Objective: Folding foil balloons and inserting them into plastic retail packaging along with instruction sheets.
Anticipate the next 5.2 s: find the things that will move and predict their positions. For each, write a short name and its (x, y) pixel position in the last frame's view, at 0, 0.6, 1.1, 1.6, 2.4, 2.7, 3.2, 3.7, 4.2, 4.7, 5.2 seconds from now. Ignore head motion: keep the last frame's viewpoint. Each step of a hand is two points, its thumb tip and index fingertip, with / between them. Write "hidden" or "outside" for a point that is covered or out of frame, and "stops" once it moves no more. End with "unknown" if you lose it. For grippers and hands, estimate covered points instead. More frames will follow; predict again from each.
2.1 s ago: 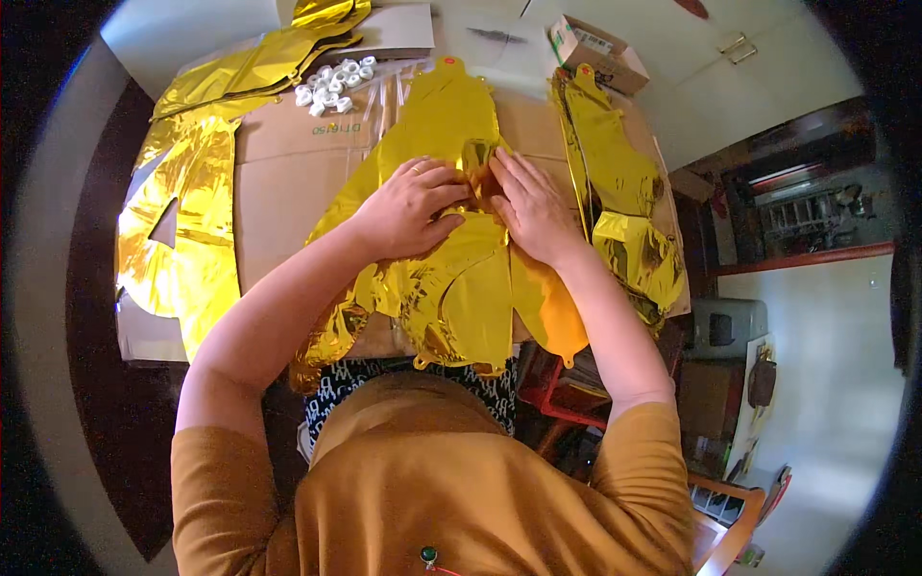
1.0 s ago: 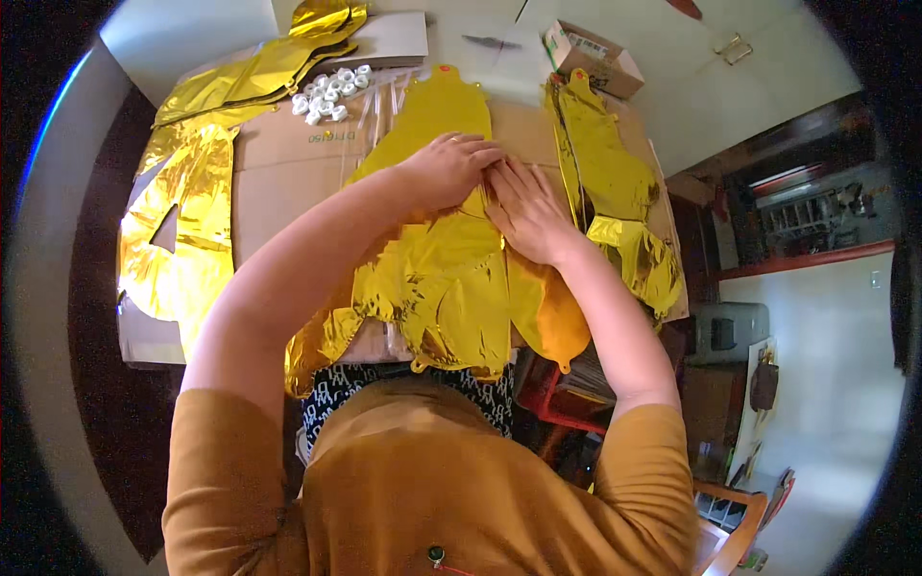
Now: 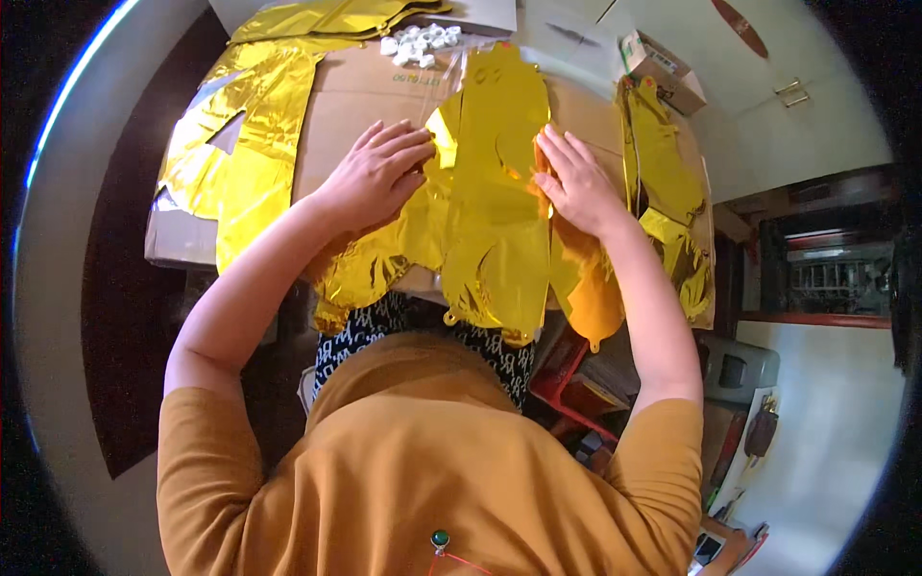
gold foil letter balloon bundle: (487, 194) (475, 203) (494, 206) (515, 206) (500, 200) (495, 200) (493, 198) (478, 209) (479, 204) (484, 197) (457, 197)
left hand: (417, 176)/(429, 146) (409, 176)/(419, 146) (500, 223)/(522, 169) (497, 228)/(519, 172) (472, 210)/(506, 167) (473, 203)/(506, 166) (482, 184)/(511, 157) (533, 168)/(549, 150) (530, 168)/(550, 142) (488, 148)/(489, 114) (335, 300)/(349, 284)
right hand: (539, 177)/(543, 138) (531, 177)/(537, 136) (532, 178)/(534, 138) (609, 285)/(625, 300) (518, 281)/(515, 272) (532, 203)/(549, 169) (510, 221)/(533, 170) (504, 225)/(536, 171) (494, 286)/(525, 226) (496, 282)/(527, 221) (509, 235)/(524, 193)

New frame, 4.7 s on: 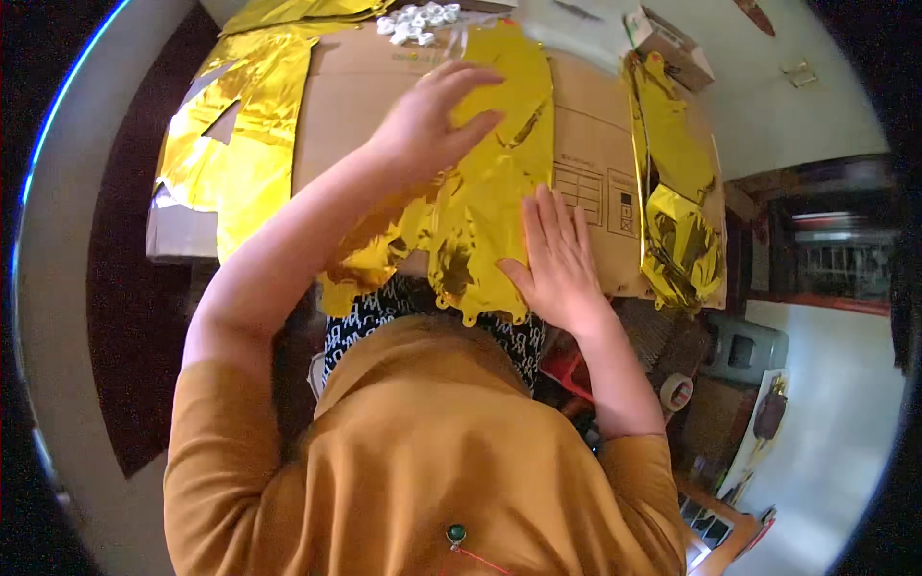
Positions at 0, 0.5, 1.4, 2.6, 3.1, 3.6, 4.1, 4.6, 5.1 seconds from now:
gold foil letter balloon bundle: (487, 173) (458, 174) (485, 166) (495, 159) (495, 163) (496, 153) (512, 147) (527, 141) (530, 144)
left hand: (489, 122)/(488, 87) (338, 286)/(352, 269) (432, 174)/(439, 146) (447, 124)/(458, 87) (448, 120)/(457, 83) (490, 193)/(482, 121) unknown
right hand: (503, 260)/(533, 196) (515, 211)/(528, 167) (518, 174)/(519, 138) (438, 257)/(436, 205) (429, 321)/(428, 262) (500, 217)/(515, 158) (552, 89)/(549, 70) (502, 14)/(503, 12) outside/(502, 2)

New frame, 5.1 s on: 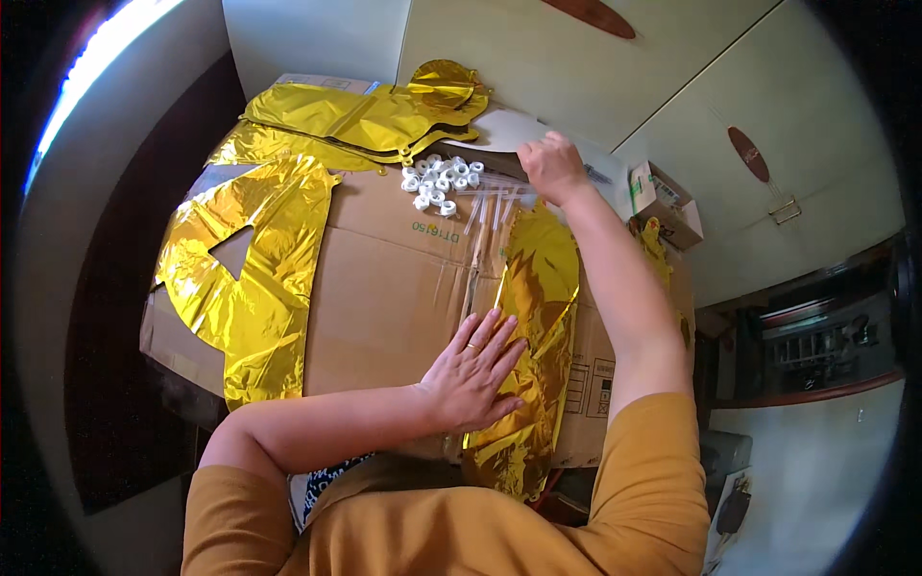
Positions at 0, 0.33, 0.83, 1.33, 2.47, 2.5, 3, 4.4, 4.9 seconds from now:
gold foil letter balloon bundle: (533, 338) (533, 339) (526, 358) (508, 382) (496, 409) (497, 409) (515, 353) (528, 332) (529, 338)
printed FALL insert card: (501, 130) (508, 132) (654, 242) (527, 361) (527, 393) (528, 393) (487, 367) (558, 331) (566, 291)
left hand: (522, 401)/(520, 338) (521, 399)/(520, 338) (508, 365)/(507, 307) (479, 392)/(491, 369) (457, 437)/(482, 421) (456, 435)/(480, 422) (463, 413)/(461, 410) (516, 457)/(546, 404) (514, 464)/(547, 408)
right hand: (529, 158)/(528, 161) (541, 156)/(539, 159) (648, 308)/(653, 299) (562, 426)/(551, 421) (551, 449)/(550, 428) (550, 448)/(550, 428) (548, 424)/(561, 415) (575, 397)/(570, 383) (625, 298)/(626, 287)

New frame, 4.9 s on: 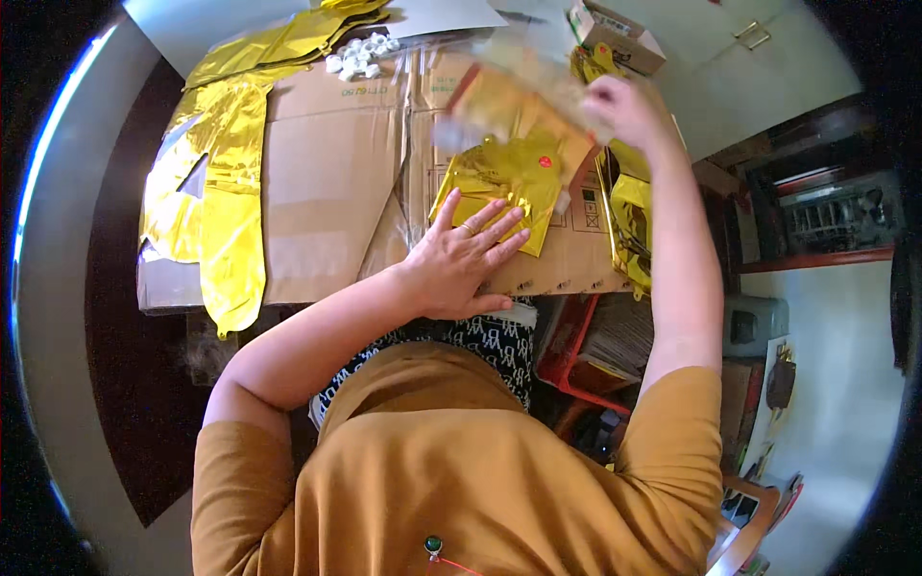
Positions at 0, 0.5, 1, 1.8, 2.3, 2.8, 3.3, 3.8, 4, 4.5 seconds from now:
gold foil letter balloon bundle: (501, 176) (524, 102) (521, 105) (482, 184) (498, 198) (498, 201) (520, 155) (476, 215) (484, 222) (469, 223)
printed FALL insert card: (519, 112) (505, 194) (500, 196) (495, 208) (511, 238) (528, 233) (521, 155) (477, 153) stops
left hand: (509, 303)/(528, 230) (499, 333)/(520, 304) (513, 249)/(524, 200) (509, 255)/(508, 217) (490, 193)/(499, 136) (484, 209)/(496, 148) (393, 181)/(393, 151) (454, 255)/(460, 228) (491, 251)/(494, 190) (459, 295)/(453, 243)
right hand: (588, 110)/(588, 101) (560, 161)/(556, 154) (555, 111)/(569, 110) (541, 209)/(521, 187) (542, 210)/(530, 185) (524, 162)/(528, 165) (544, 229)/(550, 230) (492, 252)/(505, 236) (484, 248)/(511, 194) (502, 211)/(521, 173)

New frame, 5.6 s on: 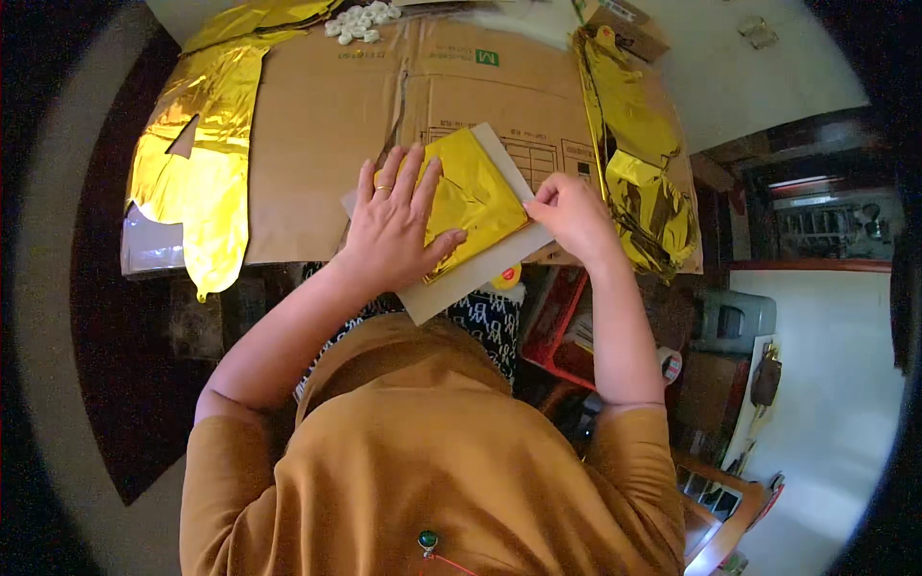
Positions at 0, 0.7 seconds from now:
printed FALL insert card: (468, 262) (497, 275)
left hand: (456, 230)/(433, 158) (462, 219)/(455, 146)
right hand: (527, 205)/(544, 205) (576, 266)/(571, 257)

